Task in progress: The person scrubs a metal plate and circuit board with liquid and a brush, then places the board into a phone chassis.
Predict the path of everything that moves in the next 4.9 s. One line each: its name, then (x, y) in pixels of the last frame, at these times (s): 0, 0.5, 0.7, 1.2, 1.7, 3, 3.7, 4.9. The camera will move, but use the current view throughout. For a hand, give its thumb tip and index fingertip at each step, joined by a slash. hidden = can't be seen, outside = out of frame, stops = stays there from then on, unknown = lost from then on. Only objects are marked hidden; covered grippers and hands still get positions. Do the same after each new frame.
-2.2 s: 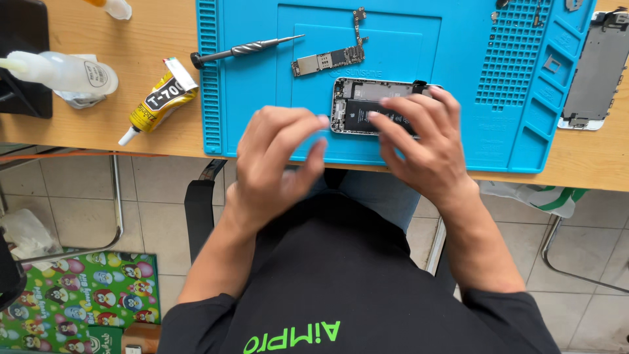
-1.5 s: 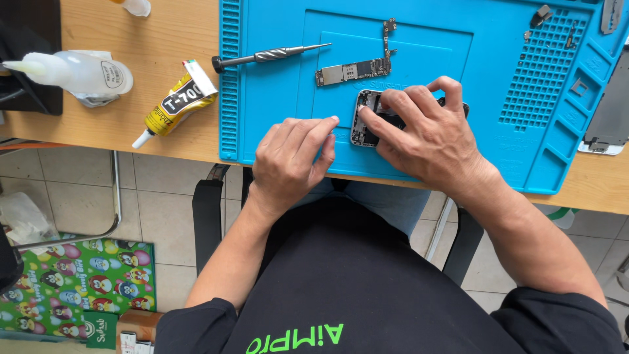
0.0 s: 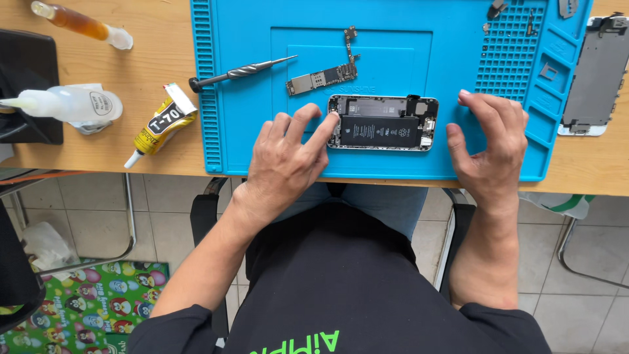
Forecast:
left hand: (318, 141)/(334, 119) (313, 142)/(336, 116) (313, 143)/(335, 115) (315, 134)/(324, 118) (323, 123)/(332, 106) (399, 161)/(416, 133) (377, 155)/(390, 136) (300, 220)/(310, 210)
right hand: (453, 127)/(463, 101) (452, 127)/(459, 105) (455, 126)/(461, 106) (447, 127)/(445, 109) (412, 131)/(403, 126) (425, 131)/(419, 119) (423, 128)/(421, 130) (460, 214)/(452, 210)

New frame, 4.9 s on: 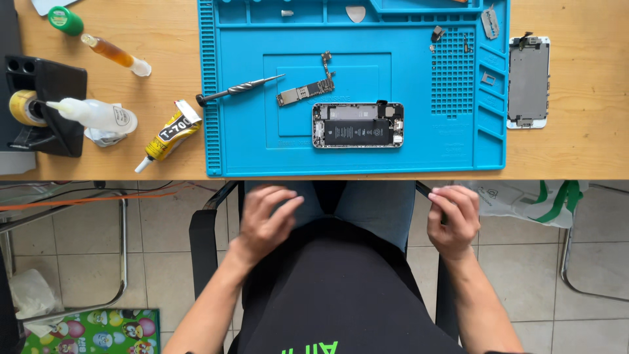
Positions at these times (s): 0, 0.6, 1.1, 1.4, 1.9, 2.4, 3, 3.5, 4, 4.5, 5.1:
L-shaped phone circuit board: (309, 90) (309, 90) (309, 90) (309, 90) (309, 90) (309, 90) (341, 86) (340, 103) (340, 103) (337, 102) (339, 108)
left hand: (293, 216)/(302, 205) (226, 224)/(221, 215) (226, 224)/(222, 216) (225, 223)/(222, 216) (224, 223)/(221, 216) (268, 181)/(272, 173) (343, 90)/(335, 85) (318, 114)/(327, 92) (321, 116)/(329, 95) (319, 113)/(329, 95) (322, 120)/(329, 105)
right hand: (437, 203)/(429, 199) (429, 217)/(430, 211) (430, 214)/(432, 209) (430, 213)/(432, 208) (430, 213)/(432, 208) (437, 208)/(433, 205) (353, 110)/(349, 93) (354, 102)/(345, 95) (354, 97)/(347, 93) (352, 97)/(343, 91) (354, 106)/(346, 95)

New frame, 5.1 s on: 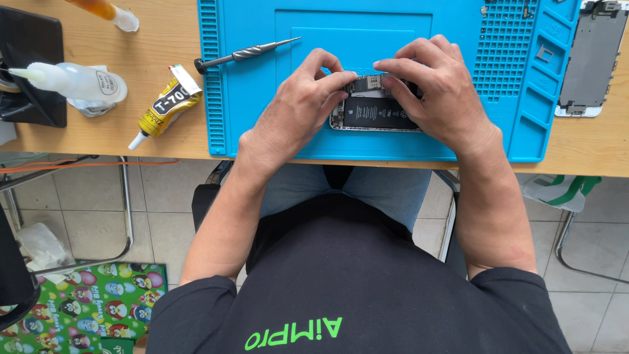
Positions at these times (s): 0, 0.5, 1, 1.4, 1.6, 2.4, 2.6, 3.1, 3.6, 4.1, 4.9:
left hand: (346, 100)/(355, 82) (344, 99)/(355, 85) (346, 98)/(356, 82) (347, 100)/(357, 81) (346, 101)/(357, 84) (325, 93)/(340, 81) (321, 103)/(338, 95) (310, 111)/(330, 103) (313, 110)/(326, 98) stops
right hand: (385, 83)/(377, 69) (424, 75)/(419, 65) (409, 89)/(405, 80) (407, 89)/(407, 85) (413, 79)/(411, 72) (378, 117)/(380, 97) (379, 115)/(380, 96) (371, 117)/(355, 109) (355, 119)/(341, 115) stops

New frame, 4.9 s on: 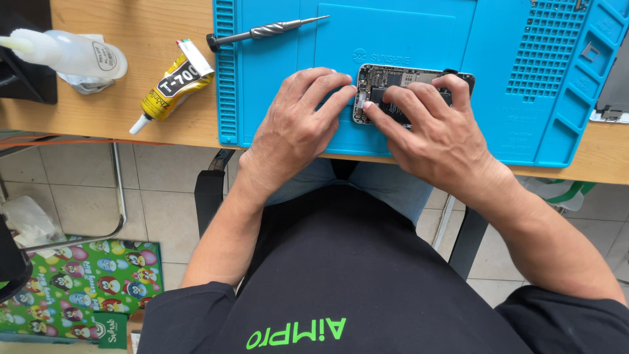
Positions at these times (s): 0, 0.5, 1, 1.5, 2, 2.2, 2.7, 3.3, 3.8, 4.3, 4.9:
left hand: (339, 106)/(355, 93) (338, 105)/(371, 87) (377, 101)/(398, 78) (399, 115)/(403, 83) (399, 114)/(403, 81) (399, 114)/(403, 82) (398, 114)/(404, 83) (398, 108)/(432, 88) (412, 98)/(436, 84) (451, 69)/(445, 80) (451, 71)/(441, 83)
right hand: (385, 118)/(369, 112) (390, 123)/(392, 94) (400, 129)/(418, 94) (465, 99)/(470, 69) (454, 100)/(454, 83) (454, 100)/(450, 86) (455, 102)/(450, 83) (485, 108)/(477, 97) (473, 110)/(455, 97) (471, 111)/(459, 97) (469, 114)/(455, 98)

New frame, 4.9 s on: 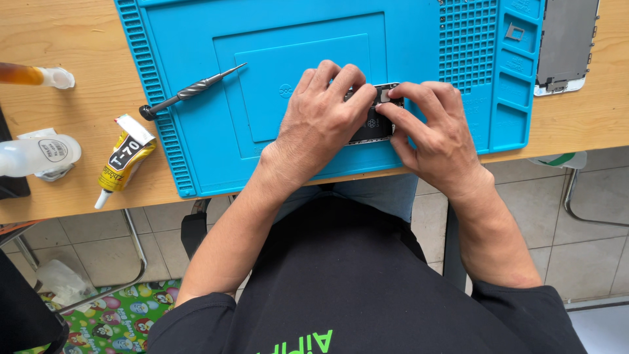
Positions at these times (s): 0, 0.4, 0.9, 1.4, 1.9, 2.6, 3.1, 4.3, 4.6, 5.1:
left hand: (367, 91)/(360, 104) (374, 92)/(363, 104) (330, 128)/(340, 92) (309, 285)/(320, 266) (302, 299)/(322, 260) (301, 129)/(296, 123) (301, 128)/(292, 120) (306, 142)/(298, 139) (307, 150)/(300, 149) (306, 147)/(298, 146)
right hand: (402, 123)/(383, 112) (400, 123)/(380, 111) (434, 113)/(417, 100) (432, 117)/(418, 110) (422, 120)/(408, 111) (378, 99)/(371, 100) (377, 104)/(371, 92) (370, 116)/(370, 98) (357, 115)/(356, 104) (337, 116)/(336, 106)

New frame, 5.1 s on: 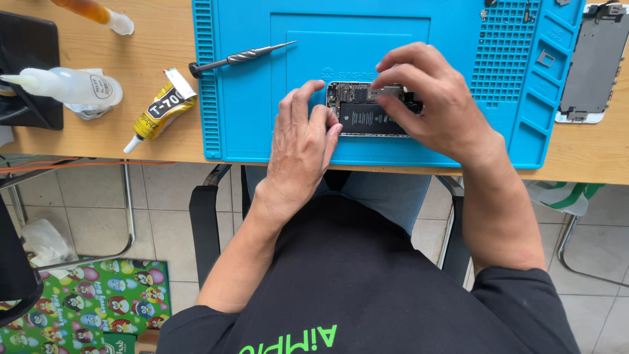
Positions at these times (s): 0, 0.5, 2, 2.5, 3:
left hand: (339, 129)/(332, 126) (332, 109)/(328, 104) (350, 114)/(342, 113) (341, 117)/(336, 109) (342, 115)/(338, 90)
right hand: (378, 99)/(380, 89) (347, 129)/(346, 132) (421, 99)/(423, 94) (389, 111)/(397, 96) (374, 108)/(386, 92)

